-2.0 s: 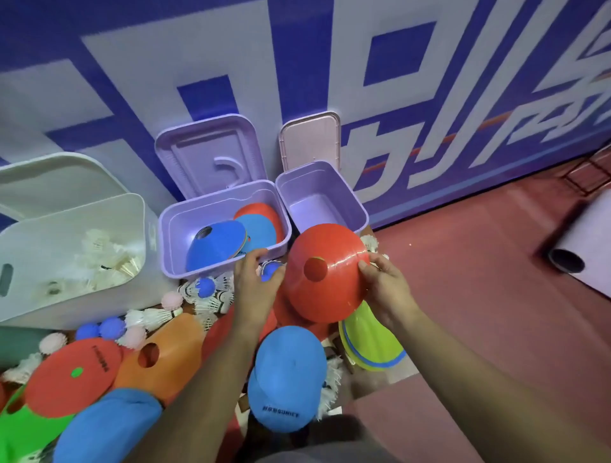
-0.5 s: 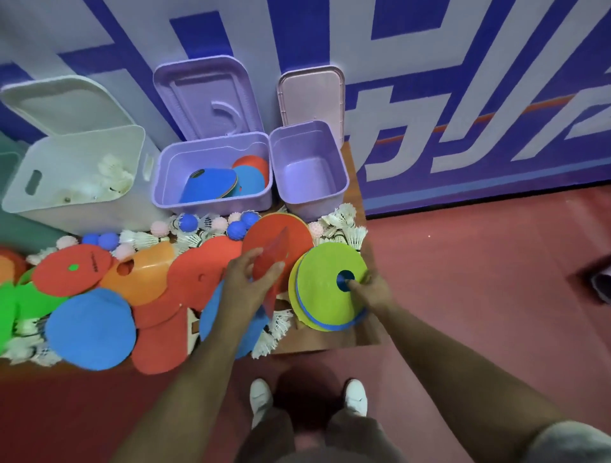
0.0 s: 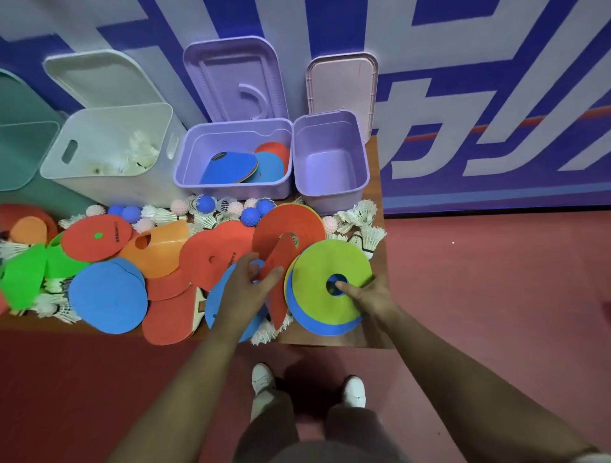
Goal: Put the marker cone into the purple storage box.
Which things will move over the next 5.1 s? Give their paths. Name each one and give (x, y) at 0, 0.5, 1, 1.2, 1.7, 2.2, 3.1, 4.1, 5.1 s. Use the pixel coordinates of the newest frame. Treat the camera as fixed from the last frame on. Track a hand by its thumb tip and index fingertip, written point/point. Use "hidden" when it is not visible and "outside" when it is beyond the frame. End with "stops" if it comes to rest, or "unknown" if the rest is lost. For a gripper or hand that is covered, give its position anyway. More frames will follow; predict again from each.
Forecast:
red marker cone: (279, 277) (282, 249) (320, 271) (314, 272) (299, 265) (265, 251) (236, 257) (217, 238) (228, 218)
yellow-green marker cone: (331, 281) (337, 288) (329, 307) (326, 303) hidden hidden hidden hidden hidden
blue marker cone: (320, 325) (320, 325) (320, 325) (320, 325) (334, 298) (326, 278) (246, 247) (223, 241) hidden
red marker cone: (289, 229) (289, 229) (289, 229) (289, 229) (289, 229) (289, 229) (289, 229) (283, 242) (237, 238)
left hand: (282, 269)/(264, 257) (297, 276)/(277, 246) (343, 297)/(315, 257) (337, 292)/(314, 259) (313, 282)/(301, 254) (278, 256)/(267, 236) (241, 276)/(223, 248) (215, 247)/(206, 219) (230, 221)/(212, 206)
right hand: (335, 285)/(356, 279) (352, 284)/(368, 281) (353, 271)/(328, 270) (359, 260)/(323, 270) (361, 301)/(372, 304) (364, 279)/(361, 285) (257, 254)/(241, 231) (294, 242)/(315, 242) (248, 247)/(241, 241)

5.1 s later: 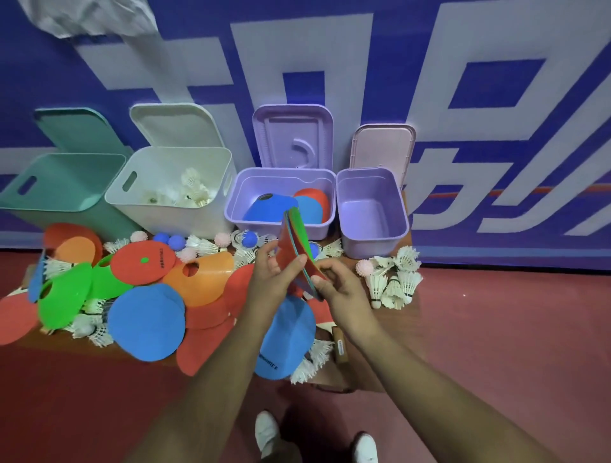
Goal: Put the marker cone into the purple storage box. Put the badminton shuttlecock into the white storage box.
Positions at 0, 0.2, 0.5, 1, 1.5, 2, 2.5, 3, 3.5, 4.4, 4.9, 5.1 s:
red marker cone: (289, 253) (288, 251) (262, 221) (270, 184) (270, 206) stops
red marker cone: (311, 272) (304, 264) (279, 225) hidden hidden hidden hidden hidden hidden hidden hidden hidden
bunch of white shuttlecocks: (395, 285) (395, 285) (395, 285) (395, 285) (395, 285) (395, 285) (395, 285) (389, 293) (386, 283) (382, 280) (370, 275) (382, 271)
white shuttlecock: hidden hidden hidden hidden hidden hidden (409, 254) (403, 271) (435, 259) (426, 268) (413, 267) (393, 277)
left hand: (306, 257)/(284, 241) (305, 254)/(283, 238) (277, 229)/(258, 218) (240, 180)/(245, 188) (250, 203)/(243, 196) (296, 229)/(297, 223) (393, 290)/(397, 269) (374, 294)/(374, 278) (366, 275)/(363, 272) (382, 301)/(382, 274) (381, 282)/(373, 264) (395, 287)/(390, 262)
right hand: (317, 281)/(312, 275) (312, 279)/(307, 273) (282, 253)/(275, 238) (285, 181)/(290, 176) (288, 203)/(301, 200) (338, 219)/(332, 215) (412, 268)/(429, 252) (412, 289)/(405, 284) (423, 269)/(424, 265) (407, 272)/(410, 278) (429, 266)/(421, 270) (404, 276)/(398, 281)

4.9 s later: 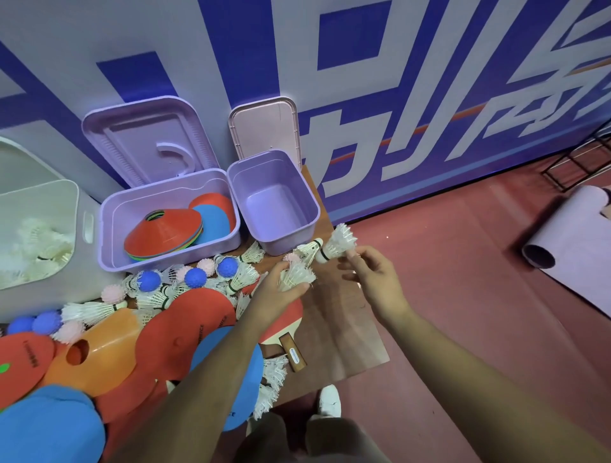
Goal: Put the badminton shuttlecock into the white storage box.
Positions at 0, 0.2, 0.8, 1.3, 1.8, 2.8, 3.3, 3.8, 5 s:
bunch of white shuttlecocks: (297, 275) (307, 268) (290, 267) (268, 277) (215, 271) (48, 236) (34, 260) stops
white shuttlecock: (337, 242) (323, 255) (399, 256) stops
white shuttlecock: (308, 251) (308, 251) (308, 251) (314, 256) (222, 239) (33, 224) hidden hidden hidden
white shuttlecock bunch: hidden hidden hidden hidden hidden hidden hidden (157, 295) (121, 289)
left hand: (309, 283)/(295, 264) (324, 285)/(311, 257) (297, 273)/(291, 259) (275, 285)/(270, 270) (209, 284)/(199, 265) (4, 261)/(2, 224) (27, 298)/(30, 285) (152, 309)/(153, 304) (126, 294)/(112, 277)
right hand: (348, 252)/(342, 258) (329, 268)/(324, 276) (330, 255)/(329, 232) (321, 266)/(323, 262) (229, 243)/(230, 251) (10, 238)/(31, 214) (82, 261)/(86, 254) (184, 293)/(192, 270) (152, 283)/(151, 291)

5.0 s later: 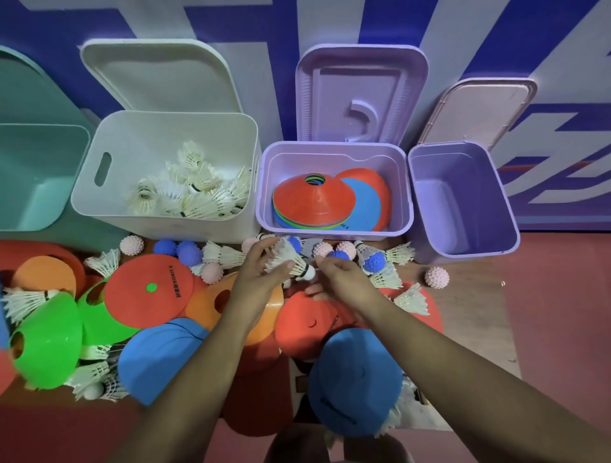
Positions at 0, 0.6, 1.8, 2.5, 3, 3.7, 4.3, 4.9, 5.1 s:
white shuttlecock: (497, 286) (497, 286) (497, 286) (497, 286) (497, 286) (499, 286) (524, 266) outside outside
white shuttlecock bunch: (289, 259) (255, 269) (383, 281) outside outside (483, 281) (506, 273) outside outside
left hand: (294, 266)/(283, 242) (266, 273)/(250, 254) (383, 311)/(376, 253) outside outside (499, 287)/(490, 276) (529, 280)/(515, 268) outside outside
right hand: (315, 261)/(310, 268) (310, 266)/(311, 258) (404, 303)/(426, 266) outside outside (511, 290)/(505, 277) (532, 274)/(535, 262) outside outside

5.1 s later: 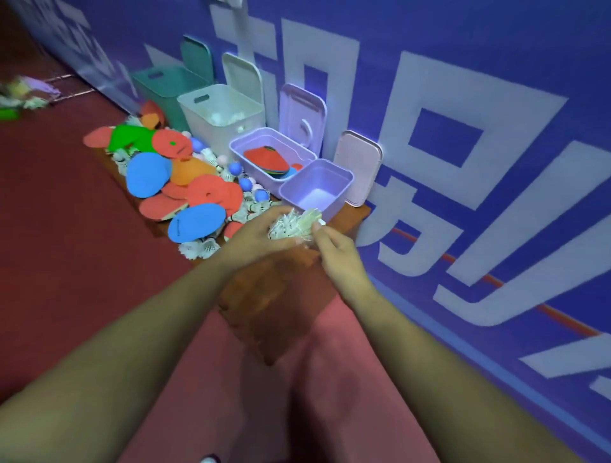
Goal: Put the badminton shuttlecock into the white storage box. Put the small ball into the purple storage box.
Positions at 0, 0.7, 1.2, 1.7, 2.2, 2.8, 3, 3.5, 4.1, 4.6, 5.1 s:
white shuttlecock: (308, 222) (219, 180) (212, 109) (221, 97) hidden hidden hidden hidden hidden hidden hidden
white shuttlecock bunch: (285, 226) (210, 185) (202, 114) (217, 99) (220, 125) stops
blue spiky ball: (235, 168) (235, 168) (235, 168) (235, 168) (235, 168) (235, 168) (235, 168) (233, 168) (231, 162) (226, 158) (237, 167)
left hand: (301, 243)/(298, 215) (199, 192)/(204, 162) (197, 115)/(197, 96) (204, 97)/(206, 83) (189, 124)/(193, 121) (220, 169)/(236, 161) (223, 166)/(237, 165) (220, 168)/(229, 161) (219, 162)/(220, 153) (219, 159)/(231, 146) (236, 169)/(243, 165)
right hand: (313, 223)/(303, 243) (216, 174)/(213, 185) (213, 102)/(211, 110) (220, 97)/(218, 102) (214, 132)/(216, 132) (224, 171)/(234, 171) (231, 173)/(238, 175) (225, 165)/(232, 166) (225, 160)/(232, 160) (225, 158)/(227, 162) (260, 190)/(268, 195)

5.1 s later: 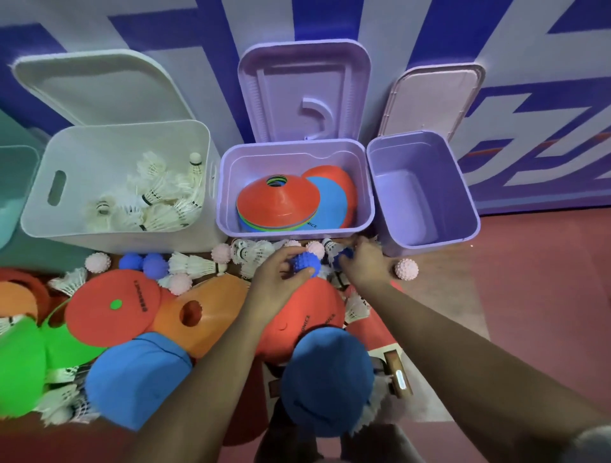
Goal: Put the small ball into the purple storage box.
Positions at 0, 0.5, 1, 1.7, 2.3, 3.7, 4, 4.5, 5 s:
blue spiky ball: (305, 264) (312, 263) (351, 232) (405, 222) (430, 188) stops
blue spiky ball: (344, 257) (345, 257) (399, 245) (442, 232) (449, 216) stops
blue spiky ball: (299, 260) (299, 260) (299, 260) (299, 260) (309, 256) hidden (440, 238) stops
pink spiky ball: (407, 269) (407, 269) (407, 269) (407, 269) (402, 269) (414, 233) (401, 236) stops
bunch of white shuttlecocks: (356, 307) (356, 307) (356, 307) (356, 307) (356, 307) (356, 307) (356, 307) (377, 298) (373, 274)
left hand: (313, 271)/(309, 252) (320, 268)/(314, 250) (356, 244)/(350, 221) (403, 219)/(406, 205) (316, 276)/(313, 255) (381, 226)/(382, 218) (371, 303)/(362, 292) (367, 315)/(357, 296) (359, 295)/(359, 261)
right hand: (345, 256)/(352, 250) (342, 260)/(352, 247) (398, 253)/(415, 233) (438, 227)/(437, 221) (411, 281)/(405, 259) (431, 230)/(430, 221) (404, 298)/(412, 297) (395, 310)/(393, 307) (401, 292)/(398, 289)

